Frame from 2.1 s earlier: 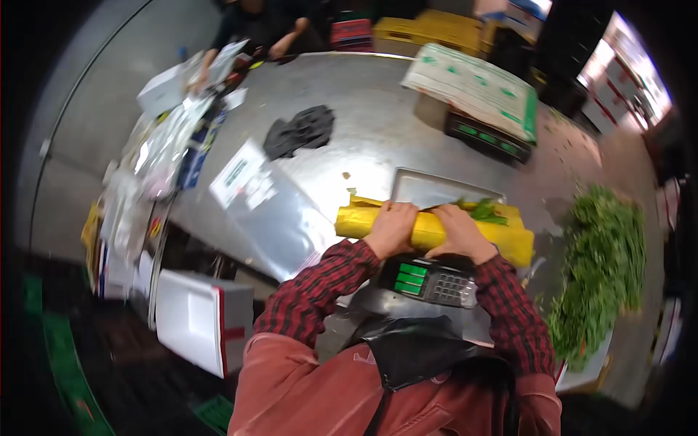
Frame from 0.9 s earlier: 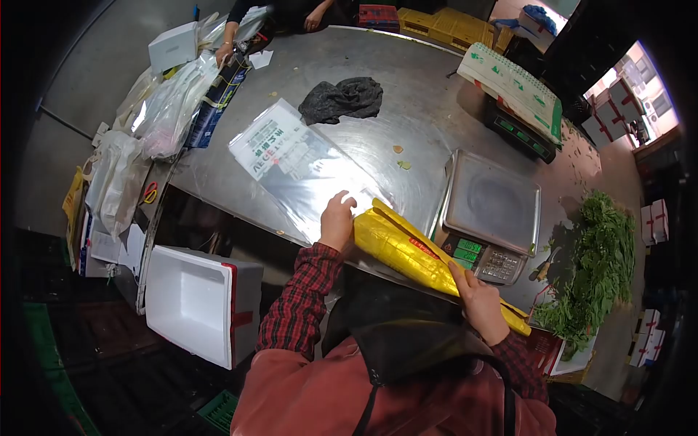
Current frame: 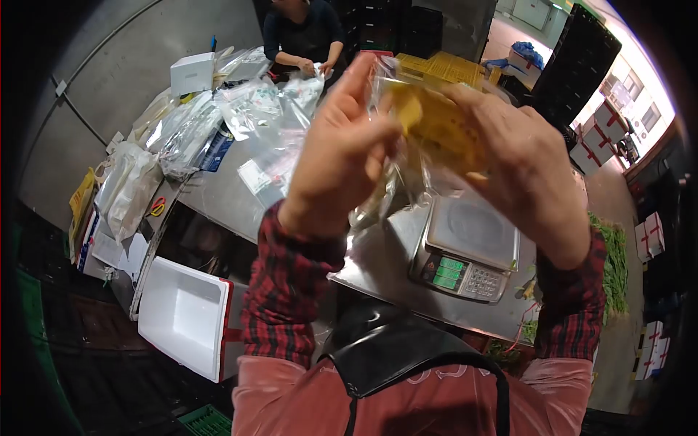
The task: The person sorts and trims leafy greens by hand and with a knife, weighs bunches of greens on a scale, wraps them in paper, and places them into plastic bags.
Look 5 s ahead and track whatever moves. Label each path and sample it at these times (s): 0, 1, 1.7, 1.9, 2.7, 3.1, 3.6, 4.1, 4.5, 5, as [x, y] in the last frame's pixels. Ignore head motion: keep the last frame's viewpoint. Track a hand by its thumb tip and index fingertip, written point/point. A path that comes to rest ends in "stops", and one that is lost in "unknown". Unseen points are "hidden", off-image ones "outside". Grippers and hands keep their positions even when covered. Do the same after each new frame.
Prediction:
yellow printed wrapping sheet: [436, 129] [484, 142] [484, 208] stops
clear printed plastic bag: [387, 174] [372, 175] [412, 203] [415, 207] [359, 209] [373, 314] [379, 320] [373, 320] [372, 301] [382, 316]
bunch of leafy greens: hidden [367, 194] [390, 218] [393, 221] [360, 218] [376, 295] [372, 296] [369, 304] [378, 311] [379, 325]
left hand: [397, 123]/[387, 63] [362, 111]/[371, 104] [424, 156]/[426, 153] [427, 160]/[426, 154] [292, 201]/[306, 200] [285, 369]/[290, 345] [262, 402]/[256, 378] [315, 357]/[311, 332] [317, 297]/[320, 295] [365, 293]/[371, 281]
right hand: [470, 150]/[462, 117] [540, 233]/[534, 225] [438, 147]/[439, 141] [442, 175]/[450, 168] [452, 183]/[447, 163] [466, 342]/[448, 318] [495, 302]/[489, 299] [471, 313]/[466, 300] [443, 265]/[441, 295] [411, 253]/[395, 241]

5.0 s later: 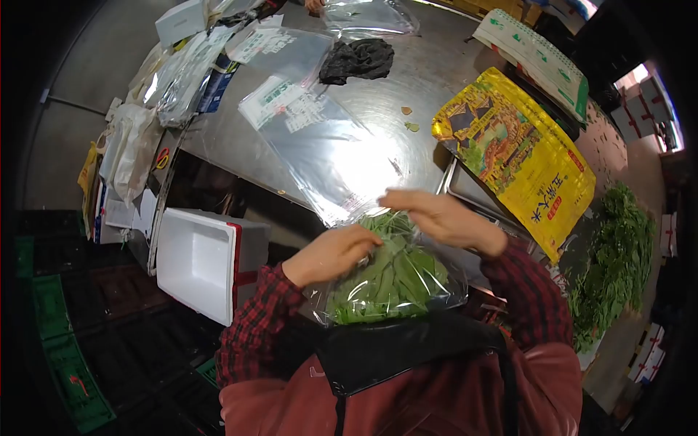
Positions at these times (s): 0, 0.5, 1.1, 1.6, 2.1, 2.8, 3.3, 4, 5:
clear printed plastic bag: [390, 272] [394, 195] [490, 318] [470, 408] [482, 393] stops
bunch of leafy greens: [388, 278] [394, 194] [504, 312] [473, 408] [482, 392] stops
bunch of leafy greens: hidden hidden hidden hidden hidden [593, 327] [589, 335] [594, 375] [599, 352]
left hand: [363, 260]/[374, 243] [369, 217]/[369, 212] [514, 352]/[510, 348] [496, 403]/[502, 392] [555, 303]/[566, 288] [541, 197]/[539, 168] [588, 339]/[598, 336] [582, 355]/[588, 351] [597, 355]/[593, 354]
right hand: [423, 218]/[403, 200] [423, 247]/[435, 221] [478, 388]/[492, 379] [477, 425]/[481, 431] [568, 352]/[567, 350] [591, 329]/[588, 327] [585, 330]/[584, 328] [580, 379]/[584, 368] [565, 376]/[579, 370]

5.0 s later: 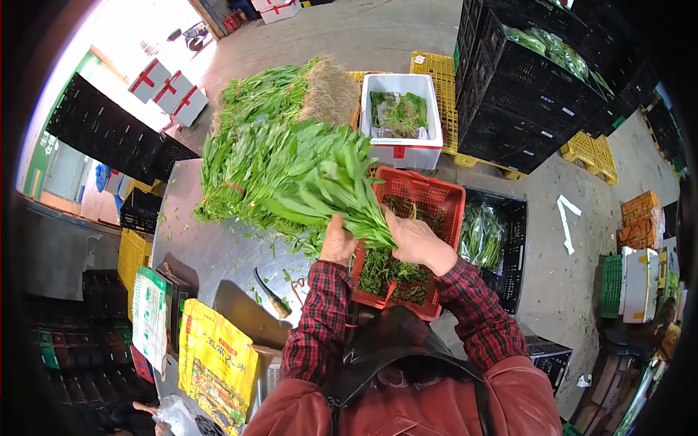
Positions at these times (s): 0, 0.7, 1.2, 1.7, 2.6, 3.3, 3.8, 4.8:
bunch of leafy greens: [344, 198] [365, 205] [340, 218] [261, 252] [232, 281] [225, 329] [219, 364] [218, 372]
left hand: [343, 213]/[356, 198] [360, 215]/[359, 195] [354, 228]/[352, 210] [229, 261]/[239, 244] [211, 293]/[207, 284] [244, 343]/[243, 332] [233, 396]/[219, 389] [290, 275]/[278, 252]
right hand: [397, 248]/[384, 214] [430, 277]/[441, 241] [423, 246]/[429, 221] [413, 229]/[407, 221] [263, 337]/[261, 327] [257, 331]/[248, 323] [310, 263]/[304, 248] [332, 201]/[331, 205]

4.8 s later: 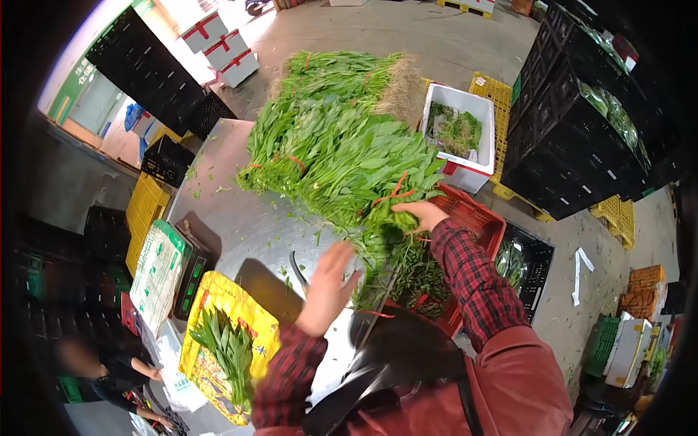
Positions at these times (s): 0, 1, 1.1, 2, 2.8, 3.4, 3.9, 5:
bunch of long-stemmed leafy greens: [398, 191] [422, 187] [421, 188] [402, 163] [411, 169] [395, 208] [395, 212] [339, 246]
left hand: [357, 275]/[351, 248] [402, 234]/[400, 220] [406, 233]/[404, 219] [413, 212]/[404, 206] [424, 220]/[398, 188] [330, 167]/[331, 154] [300, 248]/[280, 233] [357, 245]/[361, 237]
right hand: [399, 205]/[395, 208] [427, 211]/[422, 206] [426, 211]/[420, 204] [425, 237]/[421, 203] [442, 238]/[455, 203] [458, 242]/[466, 208] [466, 237]/[466, 204] [346, 201]/[347, 190]

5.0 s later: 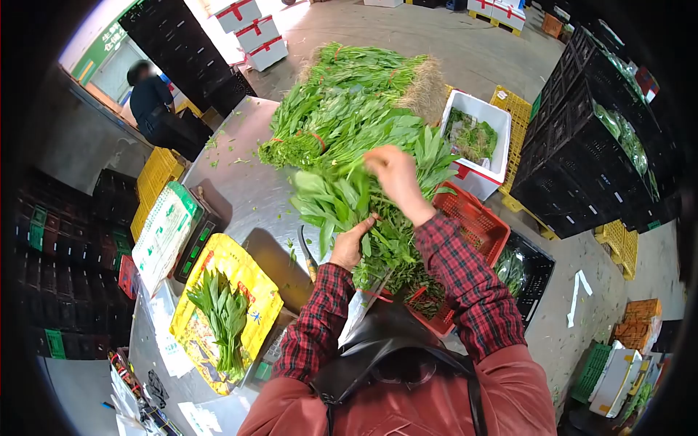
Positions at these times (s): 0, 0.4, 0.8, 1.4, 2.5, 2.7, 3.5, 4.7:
bunch of long-stemmed leafy greens: [349, 218] [332, 228] [339, 222] [394, 211] [361, 220] [383, 225] [379, 211] [393, 179]
left hand: [367, 219]/[371, 213] [333, 222]/[339, 218] [328, 215]/[334, 198] [404, 235]/[412, 220] [349, 221]/[336, 210] [364, 231]/[356, 210] [338, 181]/[351, 170] [359, 157]/[377, 142]
right hand: [362, 173]/[365, 164] [395, 177]/[404, 165] [421, 190]/[420, 179] [466, 262]/[464, 259] [488, 210]/[479, 204] [459, 228]/[452, 226] [452, 249]/[446, 236] [427, 220]/[422, 203]

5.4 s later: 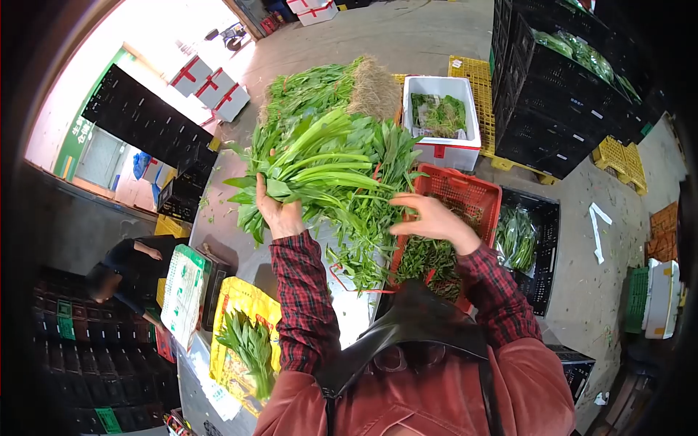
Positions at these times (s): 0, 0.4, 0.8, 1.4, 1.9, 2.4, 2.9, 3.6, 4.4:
bunch of long-stemmed leafy greens: [303, 172] [296, 171] [297, 183] [322, 217] [320, 225] [276, 267] [312, 254] [319, 254] [312, 256]
left hand: [259, 171]/[271, 152] [258, 166]/[272, 145] [258, 175]/[275, 151] [302, 173]/[316, 168] [300, 277]/[299, 277] [308, 265]/[313, 260] [344, 255]/[346, 250] [330, 255]/[334, 258] [329, 261]/[332, 263]
right hand: [395, 232]/[395, 200] [395, 239]/[400, 248] [417, 194]/[422, 164] [352, 257]/[329, 251] [328, 265]/[330, 268] [379, 196]/[385, 188] [367, 206]/[365, 196] [404, 201]/[409, 205] [375, 190]/[384, 197]

